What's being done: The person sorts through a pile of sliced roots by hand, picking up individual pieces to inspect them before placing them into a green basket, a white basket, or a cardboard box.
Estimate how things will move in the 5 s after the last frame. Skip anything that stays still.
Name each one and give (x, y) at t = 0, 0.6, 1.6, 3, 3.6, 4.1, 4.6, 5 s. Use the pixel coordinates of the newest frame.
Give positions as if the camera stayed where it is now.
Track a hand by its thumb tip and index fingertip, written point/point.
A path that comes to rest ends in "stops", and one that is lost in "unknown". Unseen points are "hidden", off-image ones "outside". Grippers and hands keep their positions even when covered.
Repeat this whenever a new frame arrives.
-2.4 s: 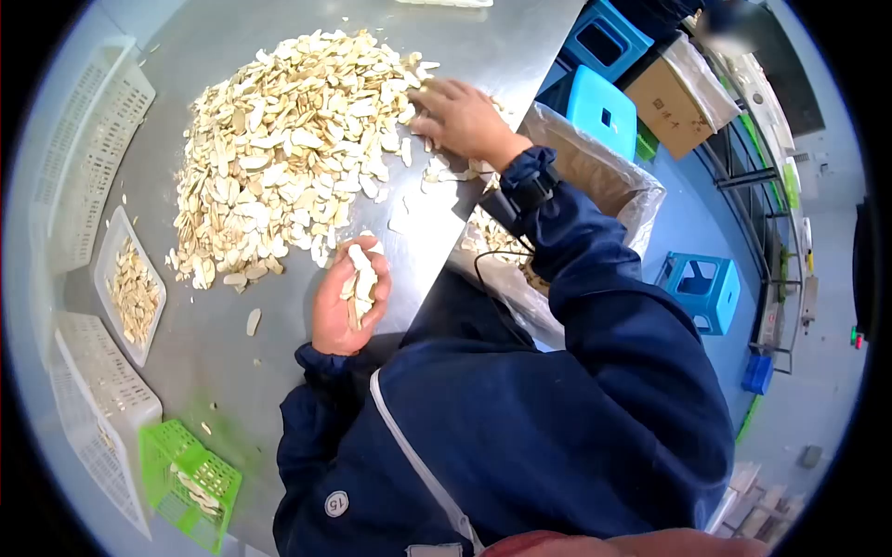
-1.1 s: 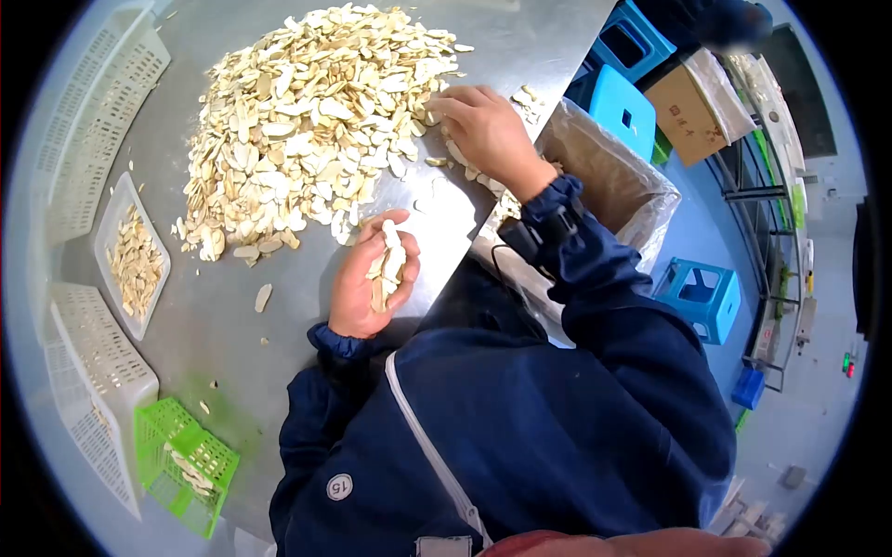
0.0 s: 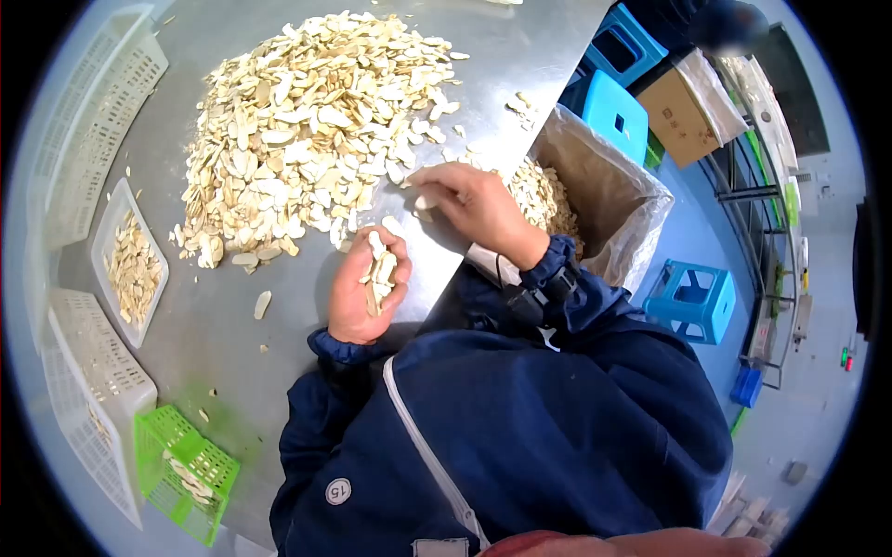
left hand: (358, 238)/(383, 233) (353, 234)/(388, 232) (360, 234)/(391, 231) (339, 236)/(363, 218) (336, 239)/(365, 228) (338, 235)/(364, 226) stops
right hand: (427, 194)/(414, 179) (427, 182)/(418, 169) (416, 171)/(415, 158) (396, 172)/(389, 155) (160, 252)/(116, 220) (432, 192)/(425, 177) (455, 175)/(444, 158) (425, 218)/(427, 204)

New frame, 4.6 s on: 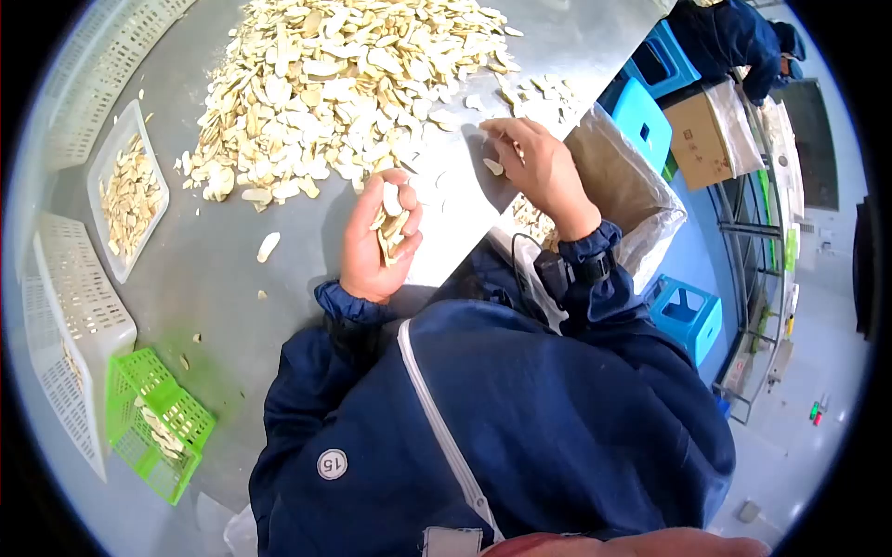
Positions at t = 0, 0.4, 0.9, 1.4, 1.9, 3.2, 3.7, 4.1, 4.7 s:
left hand: (372, 182)/(398, 177) (375, 182)/(403, 179) (347, 185)/(382, 183) (355, 182)/(385, 177) (362, 182)/(388, 182) stops
right hand: (499, 143)/(490, 125) (462, 180)/(464, 167) (430, 194)/(426, 173) (504, 107)/(506, 91) (482, 64)/(475, 45) (435, 110)/(430, 84) (504, 164)/(493, 153) (489, 156)/(474, 141) (569, 107)/(560, 89)

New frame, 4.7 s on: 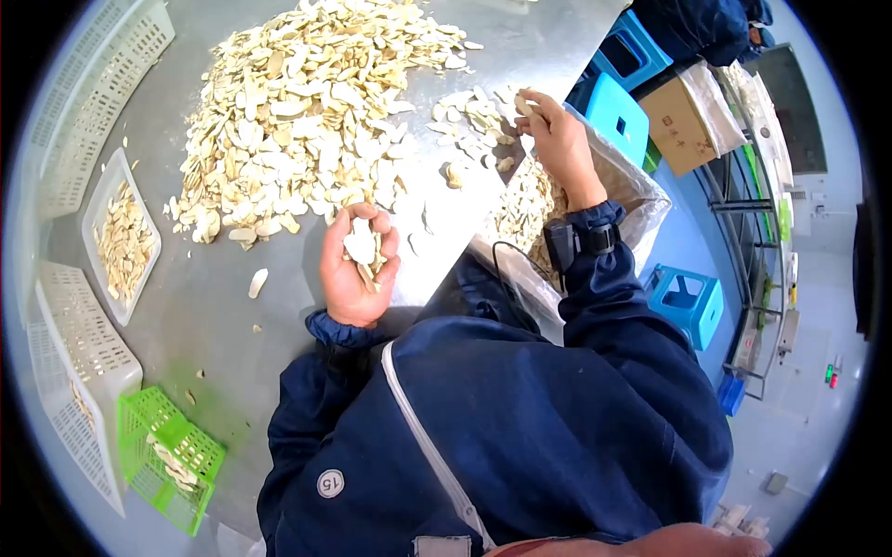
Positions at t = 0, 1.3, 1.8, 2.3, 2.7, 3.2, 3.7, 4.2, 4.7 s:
right hand: (533, 114)/(523, 97) (520, 130)/(507, 121) (470, 105)/(470, 100) (450, 103)/(458, 98) (453, 107)/(461, 98) (489, 139)/(476, 118) (481, 139)/(490, 137) (469, 146)/(477, 139) (464, 145)/(470, 130)

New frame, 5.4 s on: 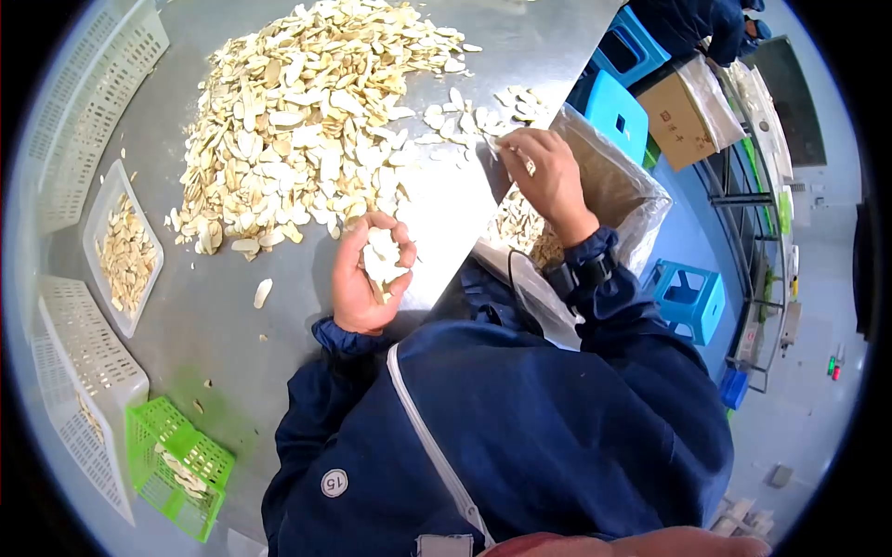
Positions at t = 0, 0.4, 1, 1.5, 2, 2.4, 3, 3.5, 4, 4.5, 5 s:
right hand: (507, 153)/(505, 144) (450, 102)/(459, 96) (429, 197)/(414, 180) (476, 200)/(463, 187) (524, 131)/(518, 111) (523, 151)/(520, 138) (430, 182)/(424, 159) (474, 138)/(473, 122) (312, 195)/(312, 173) (379, 171)/(352, 153) (408, 160)/(402, 132)

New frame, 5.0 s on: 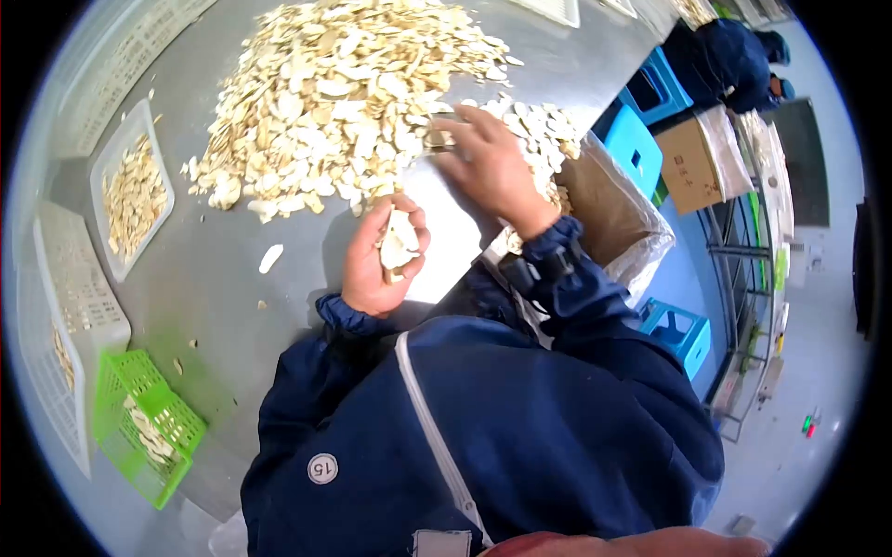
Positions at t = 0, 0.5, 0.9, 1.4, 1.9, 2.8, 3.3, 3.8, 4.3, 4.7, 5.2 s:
right hand: (443, 152)/(443, 124) (543, 154)/(536, 137) (528, 151)/(526, 140) (527, 183)/(527, 169) (537, 170)/(541, 156) (483, 164)/(474, 153) (516, 164)/(507, 150) (469, 176)/(474, 161) (461, 166)/(462, 147) (520, 142)/(516, 128) (434, 145)/(434, 129)

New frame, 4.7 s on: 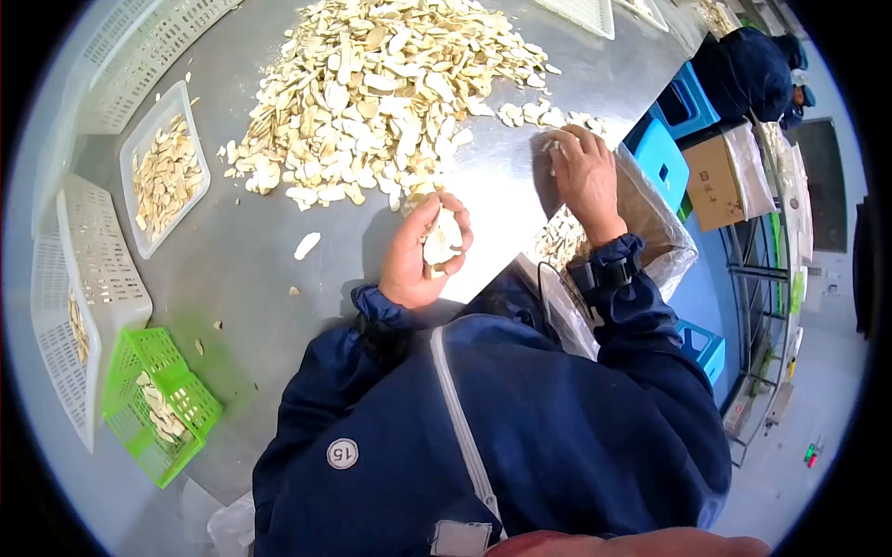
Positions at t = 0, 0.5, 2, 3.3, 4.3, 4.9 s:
handful of pale root slices: (442, 241) (444, 239) (45, 318) hidden hidden hidden
right hand: (558, 149)/(555, 135) (477, 147)/(477, 131) (502, 194)/(498, 165) (500, 173)/(487, 156) (460, 164)/(456, 154) (525, 151)/(520, 140)

